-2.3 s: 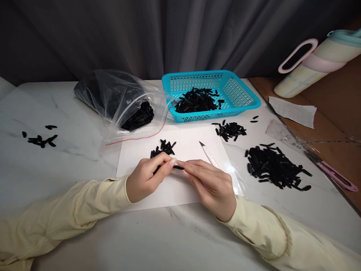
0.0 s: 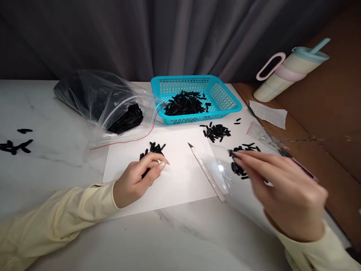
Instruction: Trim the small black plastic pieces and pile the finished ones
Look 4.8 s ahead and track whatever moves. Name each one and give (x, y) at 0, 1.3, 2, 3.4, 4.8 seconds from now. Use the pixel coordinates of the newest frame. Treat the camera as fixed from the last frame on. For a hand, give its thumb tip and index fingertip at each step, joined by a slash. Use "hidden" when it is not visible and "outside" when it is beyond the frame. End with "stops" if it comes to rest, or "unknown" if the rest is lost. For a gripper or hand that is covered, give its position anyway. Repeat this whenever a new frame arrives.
handful of black plastic pieces: (146, 172) (151, 182) hidden hidden (146, 182)
left hand: (162, 165)/(166, 166) (163, 157)/(169, 175) (167, 171)/(157, 185) (164, 169)/(153, 186) (163, 172)/(154, 187)
right hand: (239, 163)/(234, 160) (154, 183)/(150, 185) (174, 177)/(173, 176) (174, 176)/(166, 185) (171, 184)/(166, 184)

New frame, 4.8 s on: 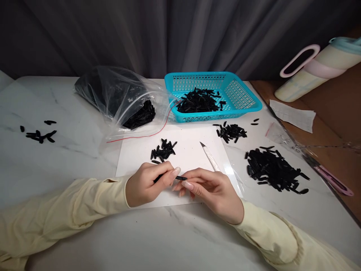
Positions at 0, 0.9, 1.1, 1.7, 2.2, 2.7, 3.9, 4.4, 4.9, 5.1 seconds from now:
handful of black plastic pieces: (158, 178) (159, 179) (158, 181) (157, 187) (155, 193) (156, 192) (154, 175) (154, 179) (164, 177) (163, 182)
left hand: (175, 170)/(166, 185) (175, 174)/(168, 187) (176, 172)/(168, 188) (177, 177)/(171, 192) (180, 176)/(170, 193) (180, 175)/(169, 193) (173, 143)/(176, 165) (179, 149)/(176, 176) (192, 187)/(175, 187) (192, 195)/(175, 194)
right hand: (184, 183)/(179, 183) (186, 182)/(179, 187) (186, 182)/(179, 186) (186, 184)/(180, 185) (186, 183)/(185, 192) (186, 182)/(185, 191) (160, 179)/(157, 173) (168, 168)/(178, 173) (190, 164)/(190, 170) (188, 167)/(193, 175)

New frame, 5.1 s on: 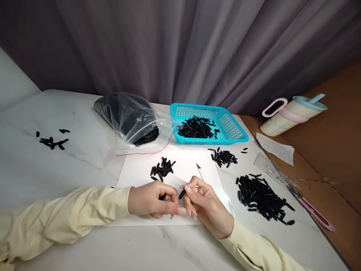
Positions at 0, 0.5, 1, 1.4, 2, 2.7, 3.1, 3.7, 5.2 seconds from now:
handful of black plastic pieces: (162, 197) (161, 200) (159, 203) (158, 206) stops
left hand: (187, 212)/(171, 211) (185, 196)/(177, 215) (183, 190)/(172, 221) (181, 187)/(168, 221) (180, 188)/(167, 218) (181, 190)/(167, 215) (180, 189)/(164, 218) (180, 190)/(168, 214) (181, 190)/(166, 215)
right hand: (185, 185)/(189, 194) (184, 202)/(171, 187) (182, 201)/(167, 204) (184, 201)/(175, 204) (184, 201)/(174, 203) (183, 200)/(173, 200) (185, 199)/(175, 205) (185, 200)/(177, 200) (184, 200)/(174, 201)

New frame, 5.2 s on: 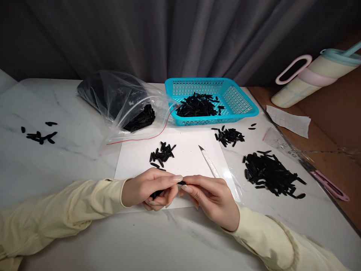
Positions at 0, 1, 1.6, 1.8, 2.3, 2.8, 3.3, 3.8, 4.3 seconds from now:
small black plastic piece: (182, 183) (181, 182) (180, 183) (179, 182) (179, 183) (179, 181) (187, 172) hidden hidden
handful of black plastic pieces: (156, 194) (157, 192) (157, 192) (157, 192) (156, 191) (156, 190) (153, 187) (152, 175) (151, 182)
left hand: (182, 176)/(167, 202) (180, 174)/(165, 199) (180, 173)/(161, 205) (180, 174)/(161, 206) (180, 175)/(167, 199) (178, 174)/(170, 195) (174, 169)/(171, 189) (169, 147)/(169, 168) (172, 147)/(168, 177)
right hand: (186, 185)/(175, 187) (187, 186)/(177, 186) (186, 186)/(176, 189) (187, 185)/(177, 192) (185, 187)/(177, 188) (187, 186)/(179, 189) (199, 173)/(190, 171) (180, 151)/(166, 155) (170, 172)/(156, 175)

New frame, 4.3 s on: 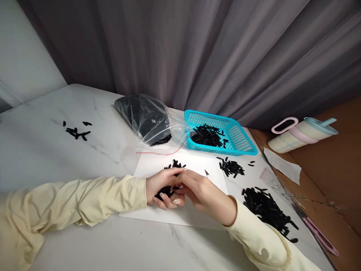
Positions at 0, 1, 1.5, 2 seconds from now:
small black plastic piece: hidden (190, 186) (192, 197) (191, 195)
handful of black plastic pieces: (165, 193) (171, 201) (169, 207) (172, 201)
left hand: (187, 166)/(181, 191) (195, 188)/(191, 205) (195, 188)/(183, 214) (192, 187)/(181, 211)
right hand: (182, 187)/(171, 187) (192, 201)/(188, 184) (196, 200)/(183, 191) (196, 197)/(188, 199)

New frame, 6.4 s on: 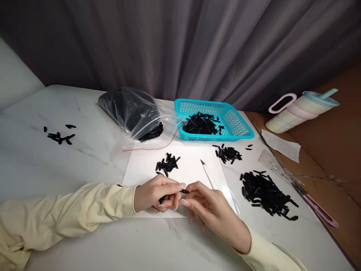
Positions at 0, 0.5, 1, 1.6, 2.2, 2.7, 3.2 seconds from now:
right hand: (183, 197)/(185, 197) (191, 197)/(183, 197) (192, 197)/(183, 198) (193, 198)/(182, 196) (196, 200)/(183, 195) (199, 201)/(184, 195) (200, 201)/(185, 195)

